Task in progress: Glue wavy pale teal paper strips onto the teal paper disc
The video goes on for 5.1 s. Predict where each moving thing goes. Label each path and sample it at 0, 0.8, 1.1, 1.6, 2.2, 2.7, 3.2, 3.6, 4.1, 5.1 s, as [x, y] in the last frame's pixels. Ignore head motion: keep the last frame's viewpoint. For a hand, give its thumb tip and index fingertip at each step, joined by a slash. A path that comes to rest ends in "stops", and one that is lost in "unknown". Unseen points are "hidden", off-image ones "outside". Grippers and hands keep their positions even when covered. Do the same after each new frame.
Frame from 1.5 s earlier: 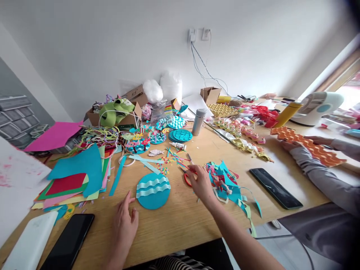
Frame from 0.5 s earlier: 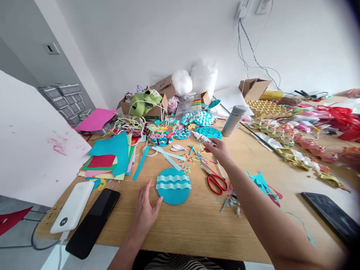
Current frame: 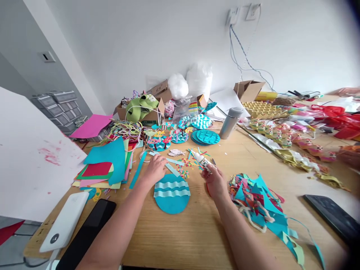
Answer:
small white glue bottle: [201, 160] [201, 162] [205, 162] [200, 179] [193, 182] [188, 188] [188, 187] [186, 189] stops
left hand: [167, 168]/[170, 163] [168, 165]/[167, 158] [169, 203]/[171, 172] [162, 212]/[170, 176] [163, 209]/[169, 173] [165, 209]/[170, 174] stops
right hand: [208, 164]/[206, 165] [207, 165]/[208, 165] [209, 163]/[210, 164] [207, 173]/[206, 178] [198, 177]/[196, 178] [182, 184]/[186, 185] [181, 186]/[187, 187] [179, 188]/[185, 189] stops

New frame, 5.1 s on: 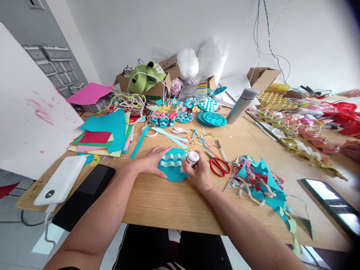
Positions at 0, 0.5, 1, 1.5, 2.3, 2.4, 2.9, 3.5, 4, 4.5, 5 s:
small white glue bottle: [191, 160] [191, 159] [192, 159] [192, 159] [193, 159] [193, 159] [192, 159] [197, 156] [187, 159] [189, 158] [193, 152]
right hand: [183, 161]/[190, 162] [183, 161]/[190, 162] [183, 161]/[191, 162] [184, 160]/[191, 162] [185, 158]/[193, 161] [184, 159]/[193, 162] [184, 159]/[192, 162] [190, 154]/[195, 157] [178, 160]/[185, 161] [181, 158]/[187, 160] [186, 149]/[190, 153]

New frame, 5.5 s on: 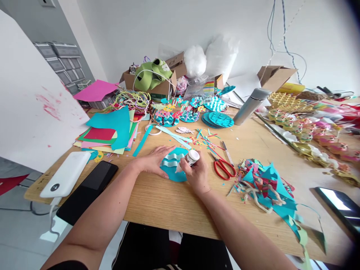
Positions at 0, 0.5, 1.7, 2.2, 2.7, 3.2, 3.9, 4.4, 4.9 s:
small white glue bottle: [191, 158] [186, 160] [185, 160] [186, 159] [208, 152] [198, 155] [178, 160] stops
right hand: [180, 159]/[187, 161] [176, 162]/[185, 163] [176, 161]/[184, 162] [177, 160]/[185, 161] [207, 145]/[208, 151] [190, 153]/[195, 157] [168, 162]/[176, 164] stops

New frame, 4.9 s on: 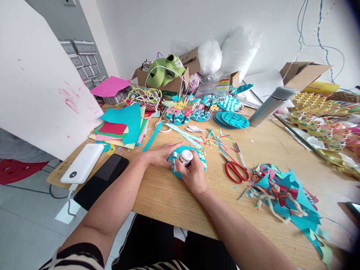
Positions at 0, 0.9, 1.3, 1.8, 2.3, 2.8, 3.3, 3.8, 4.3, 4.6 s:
small white glue bottle: [186, 157] [186, 158] [199, 153] [226, 161] [221, 161] [220, 161] [220, 161] [216, 161] [213, 161] [221, 159]
right hand: [176, 159]/[185, 162] [177, 158]/[185, 161] [192, 151]/[196, 154] [216, 158]/[221, 162] [210, 160]/[218, 163] [208, 160]/[217, 164] [208, 159]/[217, 164] [205, 160]/[213, 164] [200, 162]/[209, 163] [223, 152]/[222, 158]

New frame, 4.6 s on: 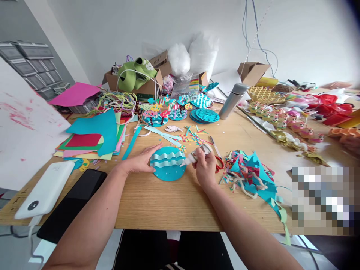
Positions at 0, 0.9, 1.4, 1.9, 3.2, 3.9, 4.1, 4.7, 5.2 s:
small white glue bottle: [197, 154] [201, 152] [199, 155] [197, 163] [182, 145] [193, 172] [188, 176] [197, 160] [188, 148]
teal paper disc with wavy strips: [168, 164] [168, 164] [169, 164] [160, 165] [159, 165] [156, 168] [158, 166] stops
left hand: [156, 172]/[162, 145] [150, 141]/[149, 137] [151, 141]/[154, 147] [148, 139]/[152, 137] [124, 169]/[123, 162] [134, 136]/[135, 135] [143, 128]/[147, 129] [145, 132]/[150, 130] [148, 138]/[153, 137]
right hand: [197, 148]/[198, 154] [209, 142]/[203, 145] [203, 143]/[200, 147] [198, 149]/[194, 157] [183, 132]/[181, 138] [193, 157]/[189, 165] [188, 160]/[184, 169] [199, 143]/[192, 154] [191, 136]/[189, 142]

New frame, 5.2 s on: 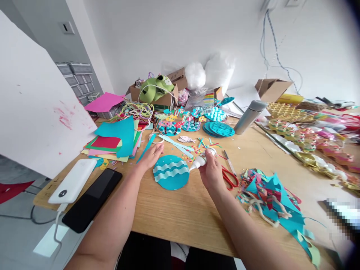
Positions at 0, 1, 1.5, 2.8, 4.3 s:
small white glue bottle: [201, 160] [199, 164] [195, 164] [189, 164] [189, 165]
left hand: [163, 145]/[167, 145] [162, 154]/[164, 148] [168, 188]/[176, 155] [170, 190]/[179, 157] [169, 190]/[178, 157]
right hand: [206, 149]/[203, 154] [190, 163]/[194, 165] [185, 165]/[192, 167] [181, 167]/[188, 168] [182, 166]/[188, 169]

